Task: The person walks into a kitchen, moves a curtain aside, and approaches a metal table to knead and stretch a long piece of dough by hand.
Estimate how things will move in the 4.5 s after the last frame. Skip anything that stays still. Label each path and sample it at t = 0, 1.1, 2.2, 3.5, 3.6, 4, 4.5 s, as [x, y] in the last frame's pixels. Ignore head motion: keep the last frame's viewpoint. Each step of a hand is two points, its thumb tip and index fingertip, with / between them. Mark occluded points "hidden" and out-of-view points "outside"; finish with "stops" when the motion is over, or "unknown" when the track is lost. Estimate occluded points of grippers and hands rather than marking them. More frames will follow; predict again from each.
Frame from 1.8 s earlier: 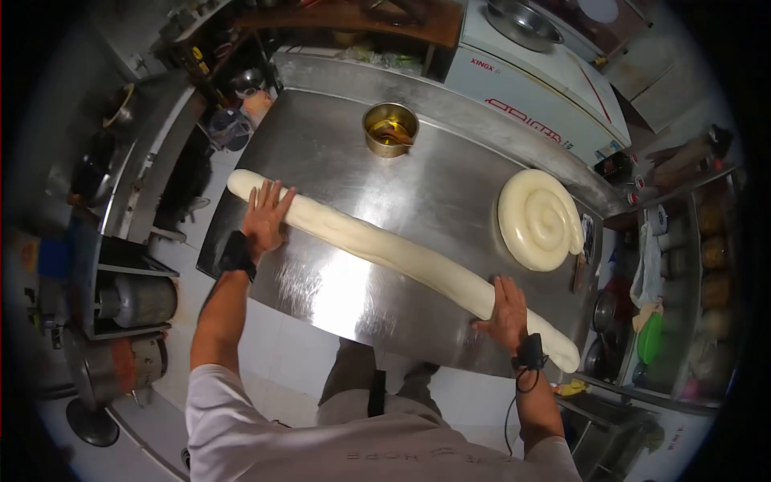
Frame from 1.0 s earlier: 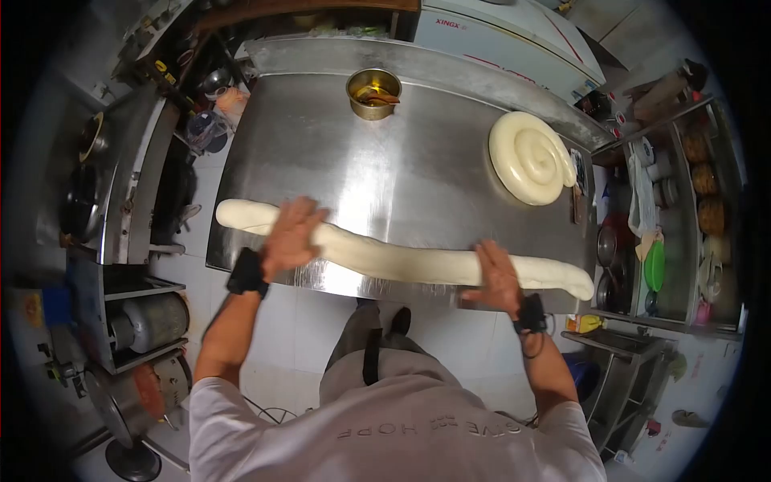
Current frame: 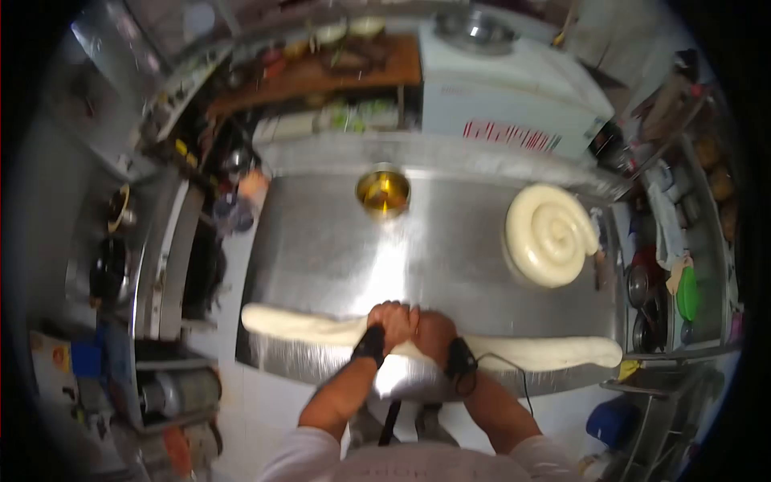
long log of pale dough: [416, 343] [395, 340] [361, 365] [364, 339] [358, 339] [335, 351] [344, 338]
left hand: [416, 305]/[405, 312] [380, 320]/[371, 312] [312, 379]/[308, 353] [300, 290]/[300, 291] [299, 281]/[297, 284] [266, 328]/[269, 313] [278, 283]/[276, 286]
right hand: [411, 323]/[414, 320] [379, 332]/[386, 322] [320, 371]/[319, 342] [299, 306]/[305, 302] [300, 300]/[308, 299] [259, 335]/[266, 312] [275, 298]/[283, 293]

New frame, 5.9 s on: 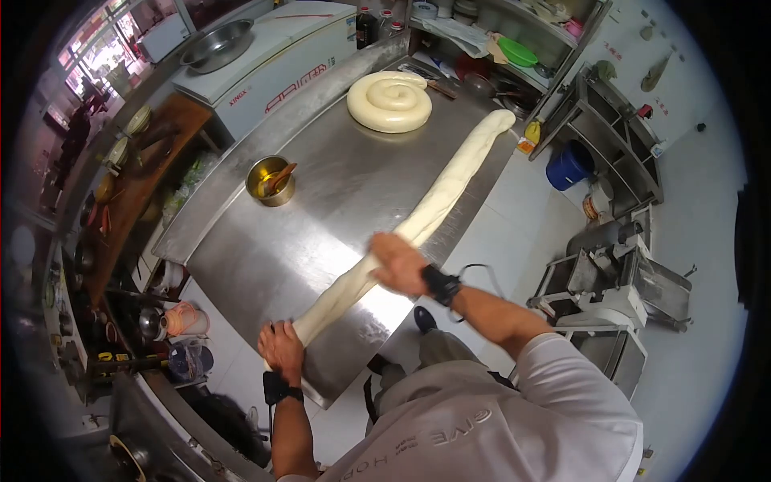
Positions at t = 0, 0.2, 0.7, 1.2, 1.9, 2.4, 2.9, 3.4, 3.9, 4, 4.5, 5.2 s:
long log of pale dough: [398, 245] [415, 227] [425, 193] [430, 191] [450, 207] [427, 190] [443, 186] [440, 181] [440, 169] [435, 169] [476, 153] [453, 159]
left hand: [287, 325]/[280, 325] [287, 328]/[282, 326] [373, 239]/[360, 235] [425, 183]/[417, 180] [467, 182]/[458, 175] [428, 161]/[423, 162] [459, 159]/[450, 152] [456, 142]/[453, 149] [454, 133]/[452, 136] [446, 127]/[445, 131] [488, 143]/[484, 143] [488, 137]/[481, 135]
right hand: [376, 272]/[374, 243] [423, 209]/[423, 188] [410, 199]/[414, 183] [426, 188]/[422, 184] [465, 192]/[459, 185] [433, 165]/[429, 160] [459, 162]/[457, 158] [461, 156]/[460, 152] [455, 139]/[455, 136] [447, 136]/[447, 134] [491, 142]/[490, 142] [492, 138]/[486, 128]

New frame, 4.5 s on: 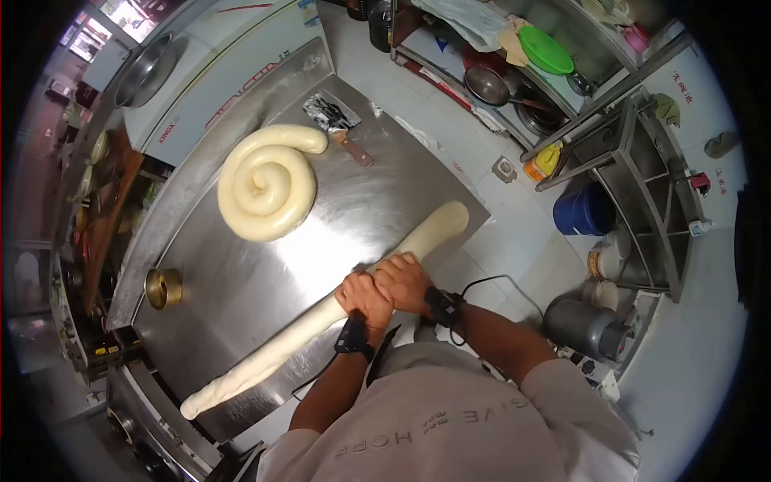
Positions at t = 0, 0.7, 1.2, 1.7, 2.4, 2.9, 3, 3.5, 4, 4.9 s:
long log of pale dough: [337, 304] [305, 306] [314, 287] [325, 300] [318, 300] [318, 290] [318, 289] [322, 290] [315, 299] [322, 285]
left hand: [375, 276]/[368, 275] [388, 257]/[377, 253] [373, 201]/[369, 204] [418, 233]/[409, 223] [426, 235]/[419, 234] [395, 179]/[393, 185] [402, 188]/[398, 192] [423, 200]/[419, 202] [440, 241]/[430, 228] [402, 247]/[378, 211]
right hand: [375, 282]/[378, 277] [383, 270]/[386, 245] [376, 212]/[375, 203] [419, 246]/[421, 234] [439, 249]/[429, 229] [397, 189]/[402, 180] [400, 193]/[400, 180] [425, 216]/[424, 205] [441, 256]/[430, 220] [459, 226]/[446, 216]

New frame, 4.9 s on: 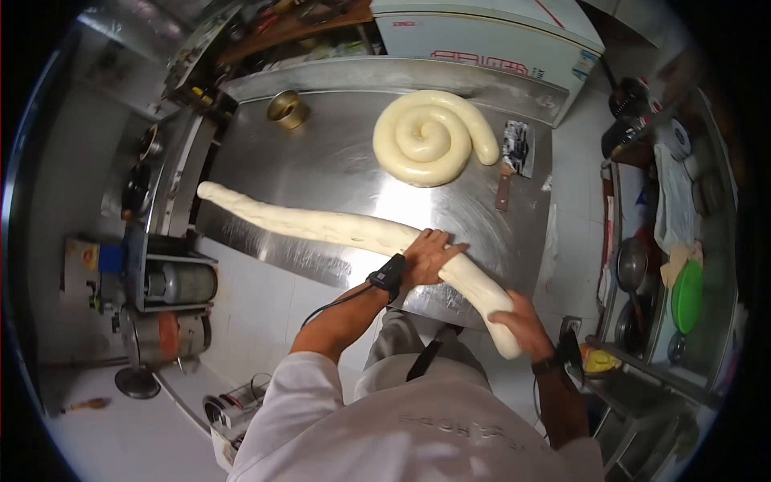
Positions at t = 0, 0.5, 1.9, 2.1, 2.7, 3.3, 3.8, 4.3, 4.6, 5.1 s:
long log of pale dough: [379, 235] [355, 248] [275, 222] [272, 221] [262, 210] [274, 205] [261, 220] [278, 202] [280, 220] [296, 208]
left hand: [450, 281]/[467, 243] [471, 318]/[487, 277] [251, 215]/[245, 200] [260, 213]/[266, 202] [270, 207]/[269, 203] [296, 196]/[298, 197] [274, 231]/[281, 220] [309, 190]/[308, 194] [298, 217]/[304, 214] [334, 199]/[334, 199]
right hand: [493, 317]/[496, 301] [499, 313]/[506, 281] [286, 251]/[297, 214] [268, 245]/[283, 212] [268, 230]/[287, 203] [285, 210]/[296, 206] [277, 240]/[286, 228] [302, 205]/[312, 194] [296, 239]/[312, 227] [326, 209]/[333, 203]

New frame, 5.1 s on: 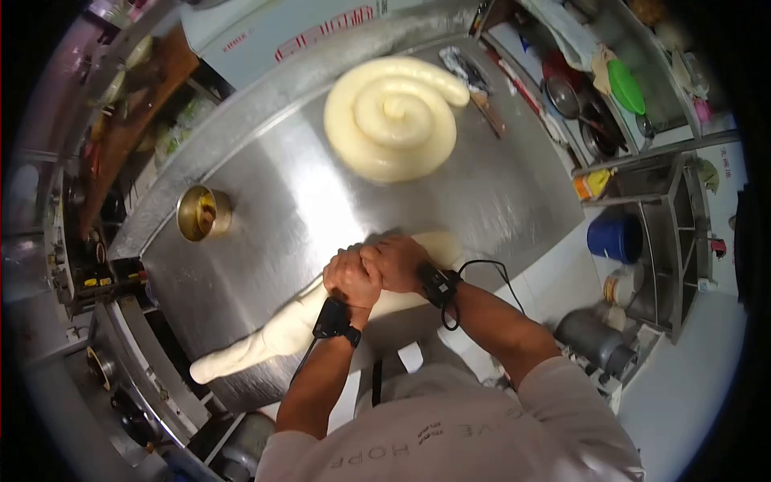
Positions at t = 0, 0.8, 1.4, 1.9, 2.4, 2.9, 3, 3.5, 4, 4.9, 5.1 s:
long log of pale dough: [337, 301] [327, 305] [335, 333] [334, 294] [337, 321] [342, 289] [343, 292] [345, 301] [330, 299] [318, 309] [312, 324]
left hand: [368, 254]/[363, 254] [398, 256]/[391, 245] [434, 308]/[428, 294] [398, 200]/[397, 212] [445, 279]/[438, 275] [412, 203]/[410, 214] [420, 212]/[415, 223] [431, 238]/[424, 232] [422, 209]/[410, 219] [411, 230]/[402, 228] [282, 318]/[277, 314]
right hand: [369, 272]/[370, 259] [394, 262]/[394, 251] [428, 315]/[426, 294] [404, 220]/[406, 212] [431, 286]/[433, 273] [412, 220]/[418, 217] [416, 236]/[421, 227] [429, 253]/[423, 238] [416, 227]/[421, 222] [414, 256]/[414, 233] [434, 297]/[425, 261]

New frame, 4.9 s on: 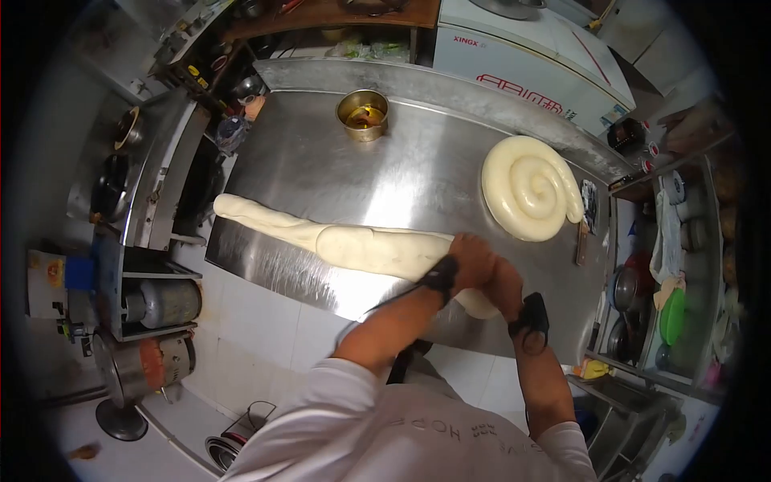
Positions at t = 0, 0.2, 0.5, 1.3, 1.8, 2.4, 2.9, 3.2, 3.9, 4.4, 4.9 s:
long log of pale dough: [376, 251] [367, 254] [356, 247] [332, 258] [344, 232] [342, 255] [354, 222] [335, 250] [337, 221] [345, 224] [362, 233]
left hand: [488, 260]/[482, 254] [354, 229]/[349, 224] [349, 229]/[347, 220] [334, 264]/[331, 254] [351, 204]/[349, 205] [335, 247]/[333, 247] [356, 188]/[351, 197] [333, 244]/[332, 243] [341, 202]/[341, 199] [230, 186]/[229, 197] [227, 175]/[220, 182]
right hand: [473, 278]/[484, 265] [461, 315]/[476, 288] [371, 281]/[383, 230] [338, 291]/[350, 256] [347, 222]/[354, 213] [327, 263]/[335, 244] [348, 216]/[361, 205] [327, 265]/[336, 237] [342, 226]/[355, 204] [336, 223]/[354, 199] [340, 232]/[359, 204]

